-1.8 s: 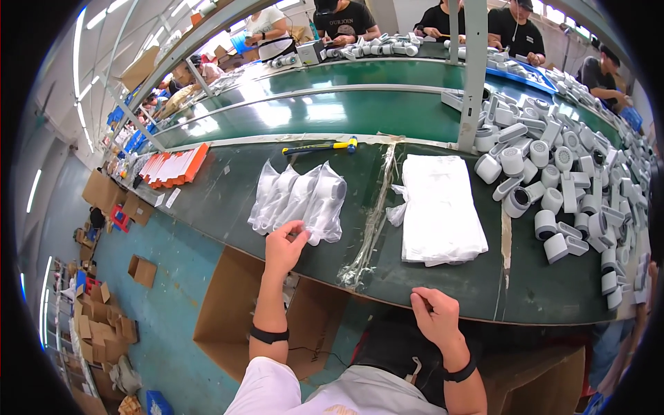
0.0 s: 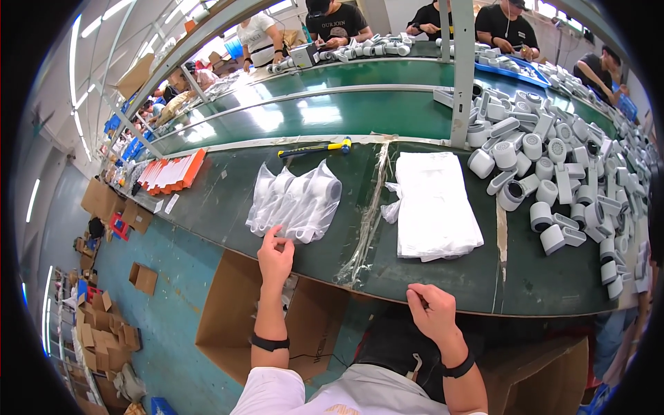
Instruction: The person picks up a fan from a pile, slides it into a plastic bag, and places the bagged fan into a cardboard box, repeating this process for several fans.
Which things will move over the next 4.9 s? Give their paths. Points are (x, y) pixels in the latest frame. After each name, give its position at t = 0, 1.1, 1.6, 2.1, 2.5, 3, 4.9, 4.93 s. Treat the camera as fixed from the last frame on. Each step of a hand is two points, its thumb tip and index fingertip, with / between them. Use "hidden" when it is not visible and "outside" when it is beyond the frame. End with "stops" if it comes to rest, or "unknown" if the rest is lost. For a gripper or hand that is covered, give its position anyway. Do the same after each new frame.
white handheld fan: (560, 239) (560, 239) (556, 243) (550, 271) (498, 291) (488, 248) (465, 252) (464, 251)
clear plastic bag: hidden hidden (436, 205) (435, 210) (433, 209) (436, 213) (460, 239) (460, 238)
left hand: (291, 241)/(281, 227) (403, 256)/(406, 241) (424, 251)/(423, 244) (426, 229)/(425, 225) (433, 232)/(430, 232) (434, 222)/(438, 220) (434, 263)/(432, 247) (436, 264)/(436, 248)

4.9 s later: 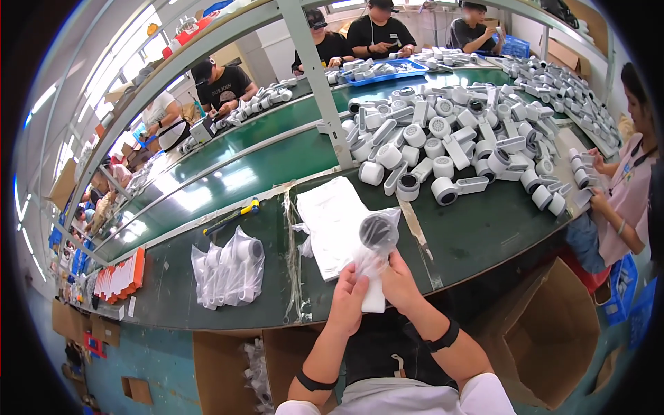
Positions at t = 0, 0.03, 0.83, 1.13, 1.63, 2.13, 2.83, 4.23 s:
white handheld fan: (376, 254) (375, 254) (367, 264) (334, 252) (355, 258) (327, 289) (261, 276) (266, 266)
clear plastic bag: (375, 245) (374, 245) (372, 258) (339, 256) (356, 258) (331, 290) (270, 286) (269, 270)
left hand: (358, 275)/(353, 263) (360, 275)/(357, 262) (348, 290)/(348, 280) (337, 282)/(329, 273) (352, 297)/(337, 287) (335, 281)/(335, 266) (272, 269)/(258, 268) (263, 287)/(247, 281)
right hand: (376, 255)/(373, 243) (375, 255)/(373, 244) (380, 265)/(379, 270) (373, 290)/(371, 284) (352, 282)/(350, 270) (341, 310)/(336, 298) (385, 285)/(383, 271) (395, 282)/(394, 273)

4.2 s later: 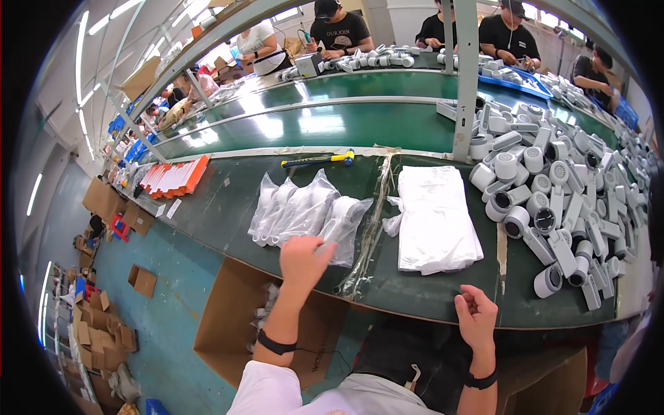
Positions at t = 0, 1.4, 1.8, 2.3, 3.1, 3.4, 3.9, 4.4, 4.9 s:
bunch of bagged white fans: (292, 210) (304, 211) (307, 212) (307, 212) (312, 209) (306, 210) (307, 211) (300, 214) (219, 282)
white handheld fan: (340, 224) (336, 220) (337, 221) (336, 219) (347, 214) (341, 214) (339, 213) (332, 212) (237, 276)
clear plastic bag: (342, 229) (335, 228) (335, 229) (334, 228) (345, 221) (340, 222) (339, 222) (332, 222) (240, 283)
left hand: (328, 244)/(314, 230) (324, 237)/(302, 209) (318, 242)/(305, 212) (317, 242)/(303, 214) (322, 239)/(312, 214) (319, 242)/(310, 216) (317, 241)/(308, 218) (310, 245)/(298, 221) (241, 307)/(218, 293)
right hand: (459, 298)/(462, 288) (457, 299)/(462, 289) (458, 298)/(462, 289) (457, 299)/(461, 289) (467, 293)/(471, 282) (465, 290)/(470, 280) (471, 287)/(473, 279) stops

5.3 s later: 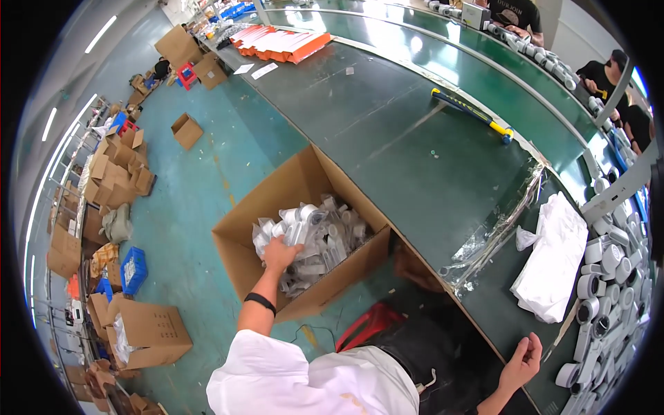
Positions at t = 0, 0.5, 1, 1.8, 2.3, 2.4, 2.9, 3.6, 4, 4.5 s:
bunch of bagged white fans: (290, 232) (298, 245) hidden hidden hidden hidden hidden hidden hidden hidden
white handheld fan: (592, 346) (592, 346) (592, 346) (592, 346) (596, 347) (603, 350) (568, 367) (522, 335) (528, 315) (526, 307)
left hand: (301, 248)/(283, 236) (302, 255)/(287, 247) (295, 200)/(292, 196) (465, 227)/(469, 217) (534, 290)/(544, 278) (531, 292)/(538, 282) (539, 277)/(538, 272) (542, 275)/(542, 267) (546, 272)/(544, 266) (551, 272)/(546, 272)
right hand: (526, 340)/(530, 334) (532, 344)/(536, 340) (524, 339)/(528, 337) (566, 396)/(579, 385) (589, 367)/(595, 364) (593, 371)/(597, 366) (534, 380)/(552, 358) (504, 358)/(529, 331) (516, 340)/(538, 307) (521, 336)/(546, 299)

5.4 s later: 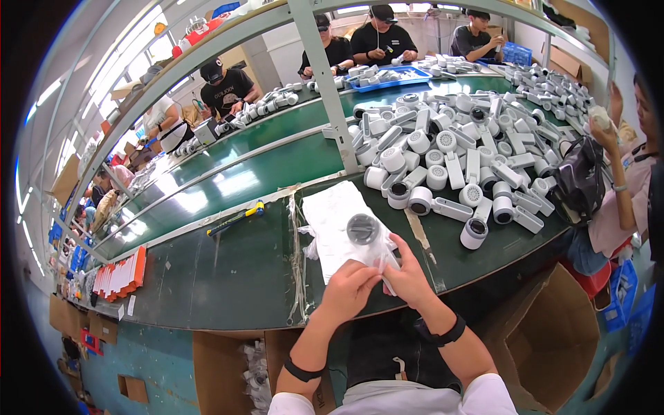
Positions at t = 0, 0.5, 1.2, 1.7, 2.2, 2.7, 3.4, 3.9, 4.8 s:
white handheld fan: (372, 247) (362, 249) (249, 308) (260, 403) hidden hidden hidden hidden hidden
clear plastic bag: (368, 244) (366, 263) (250, 315) (261, 402) hidden hidden hidden hidden hidden
white handheld fan: (476, 228) (476, 228) (476, 228) (476, 228) (476, 228) (476, 228) (479, 228) (473, 230) (355, 277)
left hand: (377, 277)/(374, 271) (350, 274)/(351, 259) (259, 330)/(260, 322) (265, 403)/(267, 407) (232, 380)/(228, 381) (321, 293)/(317, 277) (352, 268)/(348, 265) (350, 259)/(347, 256) (342, 242)/(341, 240)
right hand: (378, 263)/(387, 239) (375, 264)/(372, 252) (367, 310)/(366, 305) (386, 293)/(385, 291) (379, 300)/(378, 298) (472, 232)/(468, 221) (493, 235)/(483, 214) (486, 232)/(478, 219) (363, 283)/(364, 272)

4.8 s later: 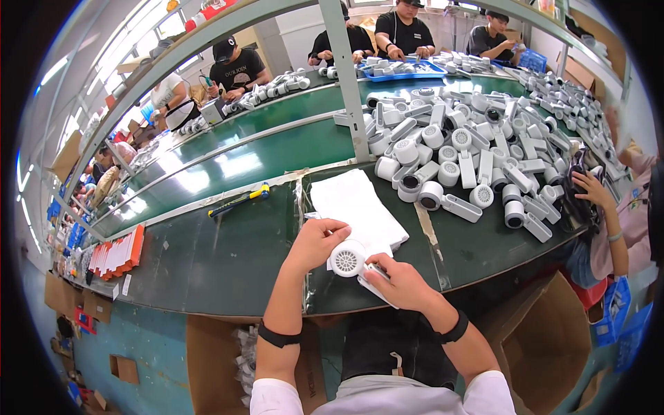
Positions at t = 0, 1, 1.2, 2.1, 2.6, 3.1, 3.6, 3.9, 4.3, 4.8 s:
white handheld fan: (360, 269) (382, 228) (373, 227) (353, 232) (311, 239) (227, 258) stops
clear plastic bag: (352, 223) (366, 220) (363, 221) (350, 239) (324, 244) (231, 261) stops
white handheld fan: (447, 201) (447, 201) (447, 201) (447, 201) (447, 201) (447, 201) (447, 201) (444, 208) (439, 217) (432, 230)
left hand: (349, 231)/(347, 229) (372, 259)/(374, 253) (370, 258)/(370, 253) (358, 262)/(361, 247) (322, 258)/(326, 249) (236, 278)/(223, 273) (269, 270)/(248, 256) (361, 269)/(352, 258) (366, 254)/(359, 252) (357, 254)/(357, 248)
right hand: (368, 275)/(369, 263) (383, 238)/(387, 225) (381, 240)/(383, 226) (376, 243)/(375, 229) (375, 269)/(371, 260) (392, 274)/(392, 272) (426, 246)/(427, 240) (467, 210)/(467, 191) (458, 206)/(467, 189) (431, 243)/(435, 227)

